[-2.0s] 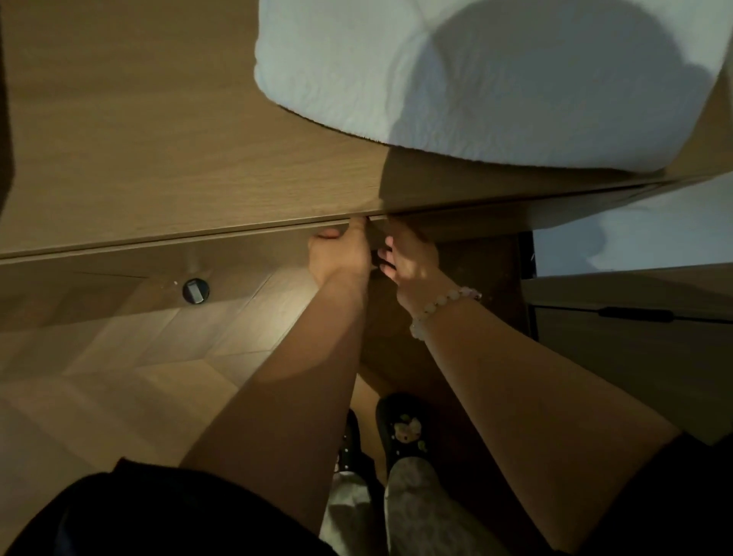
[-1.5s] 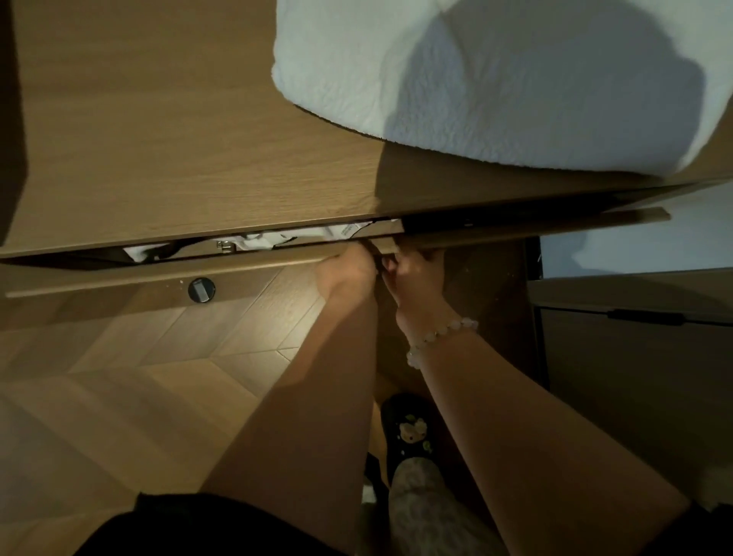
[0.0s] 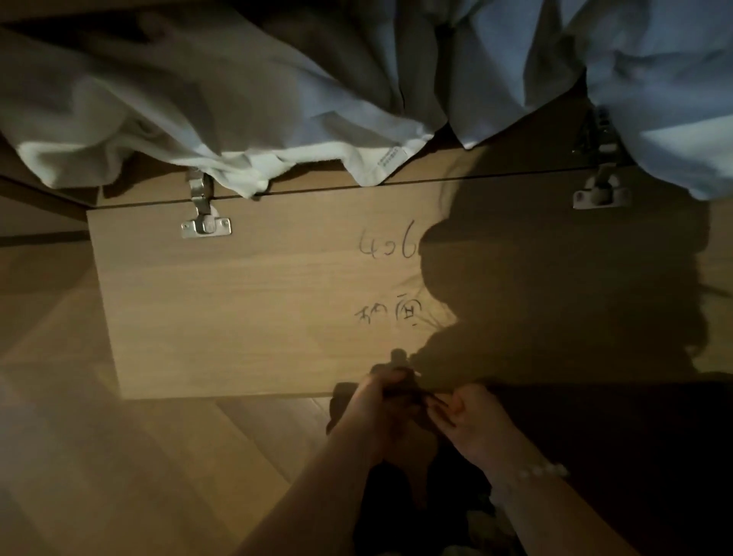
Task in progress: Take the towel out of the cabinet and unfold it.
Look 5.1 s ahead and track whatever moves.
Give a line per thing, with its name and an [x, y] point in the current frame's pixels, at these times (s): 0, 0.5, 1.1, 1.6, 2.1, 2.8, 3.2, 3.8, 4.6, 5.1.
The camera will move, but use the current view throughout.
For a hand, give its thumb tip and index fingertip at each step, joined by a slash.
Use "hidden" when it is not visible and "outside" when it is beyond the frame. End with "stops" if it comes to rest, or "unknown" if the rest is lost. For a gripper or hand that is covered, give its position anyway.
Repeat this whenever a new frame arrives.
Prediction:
white hand towel: [206, 115] [206, 115] [186, 119] [165, 124] [187, 198] [299, 252] [363, 253] hidden hidden hidden

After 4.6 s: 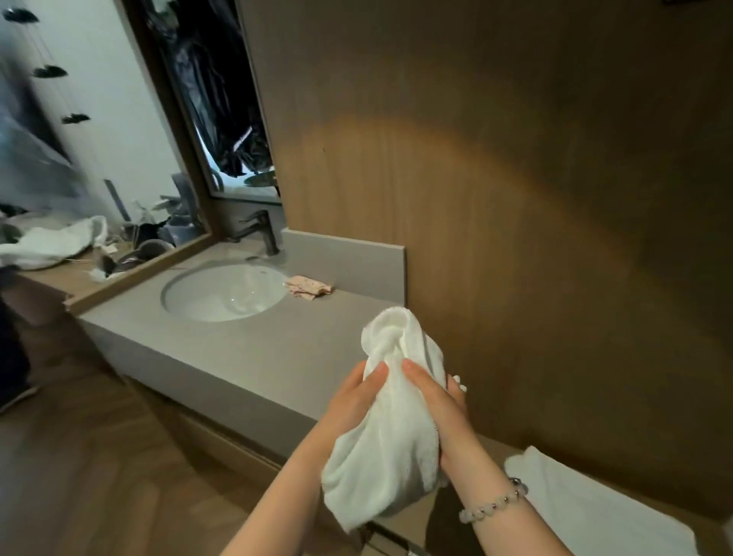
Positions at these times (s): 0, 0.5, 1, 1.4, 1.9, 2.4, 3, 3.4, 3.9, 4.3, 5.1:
white hand towel: [389, 424] [263, 354] [268, 323] [300, 306] [300, 318] [290, 302] [279, 303] [270, 287] [269, 289] [260, 290] [267, 290]
left hand: [393, 361]/[398, 362] [272, 316]/[284, 318] [271, 287]/[283, 289] [304, 272]/[316, 275] [303, 292]/[306, 286] [299, 270]/[293, 267] [271, 267]/[270, 264] [295, 249]/[293, 253] [253, 234]/[263, 238] [284, 251]/[297, 239] [270, 258]/[274, 258]
right hand: [399, 360]/[417, 364] [278, 315]/[292, 319] [280, 287]/[305, 295] [317, 274]/[336, 280] [331, 279]/[326, 289] [312, 268]/[320, 289] [330, 272]/[327, 282] [302, 253]/[306, 254] [315, 276]/[310, 282] [301, 256]/[299, 261] [320, 268]/[315, 264]

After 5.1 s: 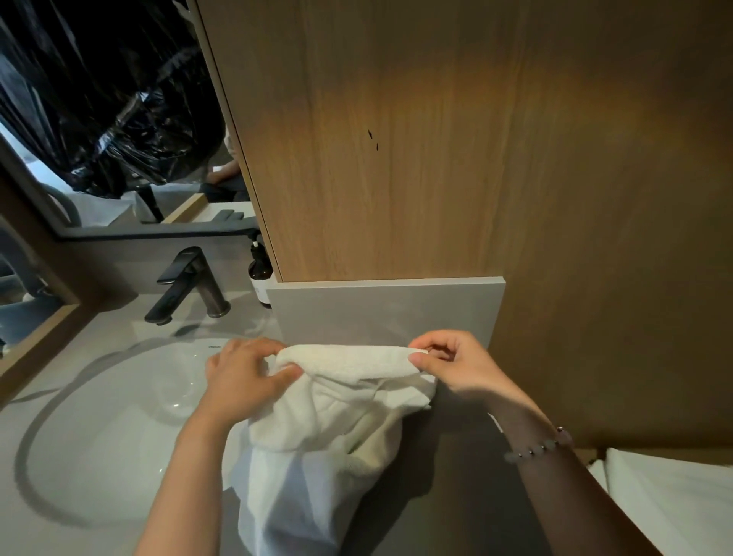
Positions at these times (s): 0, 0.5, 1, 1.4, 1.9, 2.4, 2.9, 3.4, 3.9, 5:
white hand towel: [326, 436] [331, 431] [324, 422] [304, 428] [339, 430] [359, 420] [367, 411] [375, 437] [372, 423] [383, 436]
left hand: [306, 368]/[302, 359] [360, 327]/[349, 345] [279, 284]/[301, 299] [177, 272]/[205, 276] [347, 332]/[338, 305] [320, 277]/[312, 289] [283, 303]/[275, 303] [394, 353]/[377, 347] [304, 330]/[297, 334] [292, 328]/[286, 322]
right hand: [406, 355]/[403, 354] [360, 349]/[357, 330] [351, 359]/[365, 375] [345, 408]/[374, 423] [352, 333]/[361, 353] [383, 335]/[420, 356] [457, 307]/[494, 343] [391, 319]/[418, 347] [448, 339]/[499, 346] [496, 349]/[483, 352]

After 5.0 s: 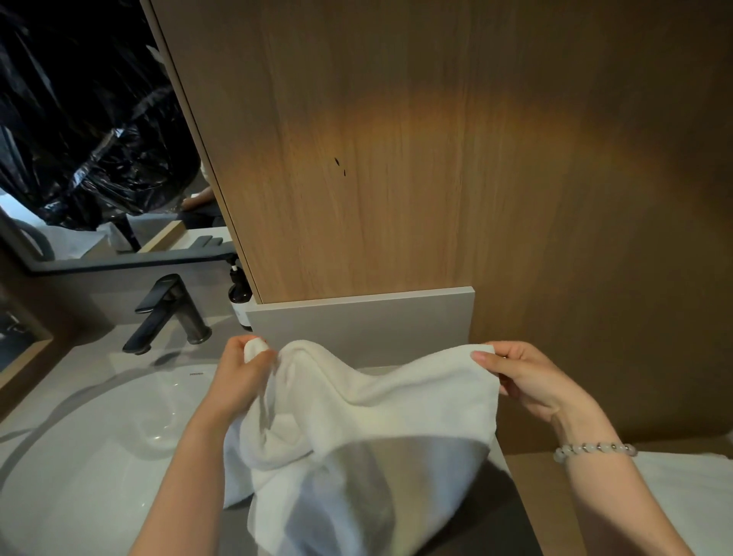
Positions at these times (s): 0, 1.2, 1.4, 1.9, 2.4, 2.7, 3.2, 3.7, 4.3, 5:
white hand towel: [364, 447] [349, 457] [348, 456] [341, 460] [373, 459] [379, 453] [383, 434] [381, 414] [389, 375] [447, 383]
left hand: [272, 348]/[265, 342] [396, 366]/[406, 340] [400, 365]/[409, 341] [402, 387]/[412, 338] [401, 373]/[396, 366] [421, 374]/[404, 377] [410, 330]/[390, 343] [406, 297]/[383, 323] [439, 234]/[418, 246] [377, 329]/[354, 332]
right hand: [466, 354]/[455, 358] [405, 348]/[387, 352] [403, 350]/[384, 353] [406, 350]/[390, 349] [427, 345]/[402, 345] [446, 333]/[422, 336] [440, 322]/[432, 326] [446, 283]/[441, 306] [463, 217]/[448, 233] [575, 190]/[552, 222]

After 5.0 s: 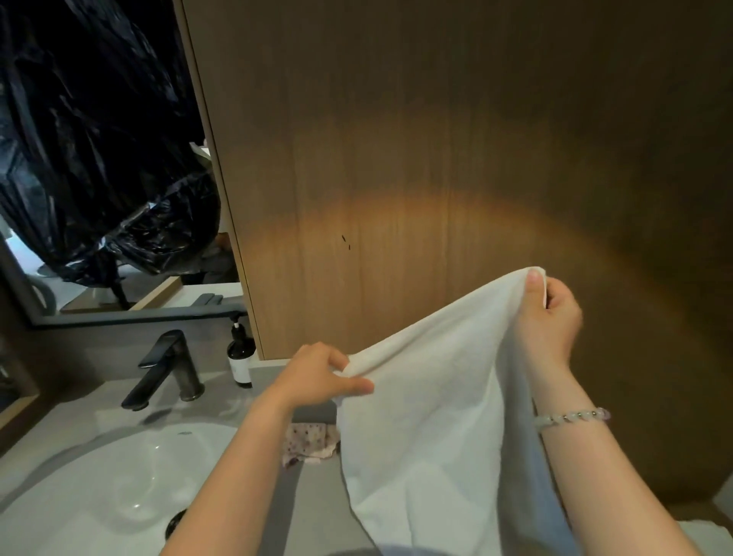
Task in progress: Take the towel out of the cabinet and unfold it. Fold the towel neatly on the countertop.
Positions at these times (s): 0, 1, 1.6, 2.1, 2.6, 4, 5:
white hand towel: [441, 436] outside outside outside [367, 540] [376, 535] outside
left hand: [378, 385]/[356, 388] outside outside [286, 456]/[262, 491] [297, 432]/[288, 432] [261, 448]/[242, 453] [438, 500]/[438, 458]
right hand: [536, 271]/[521, 295] outside outside [515, 440]/[504, 455] [463, 418]/[467, 433] [466, 442]/[468, 456] [474, 477]/[467, 457]

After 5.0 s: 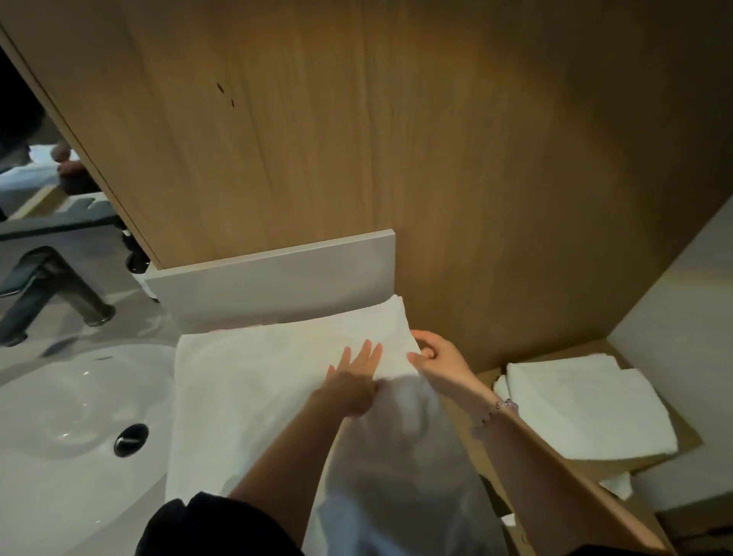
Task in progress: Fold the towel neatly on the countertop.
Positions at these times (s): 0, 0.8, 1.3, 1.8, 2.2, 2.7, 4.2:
white hand towel: [321, 436] [351, 444] [355, 443] [344, 443] [338, 439] [320, 440] [338, 518]
left hand: [377, 378]/[377, 341] [405, 337]/[424, 341] [391, 321]/[394, 319] [418, 371]/[421, 368] [404, 359]/[408, 351] [424, 384]/[431, 364] outside
right hand: [409, 353]/[404, 337] [417, 371]/[411, 363] [419, 389]/[442, 406] [428, 392]/[434, 404] [448, 413]/[442, 425] [463, 455]/[455, 443] [507, 532]/[496, 498]

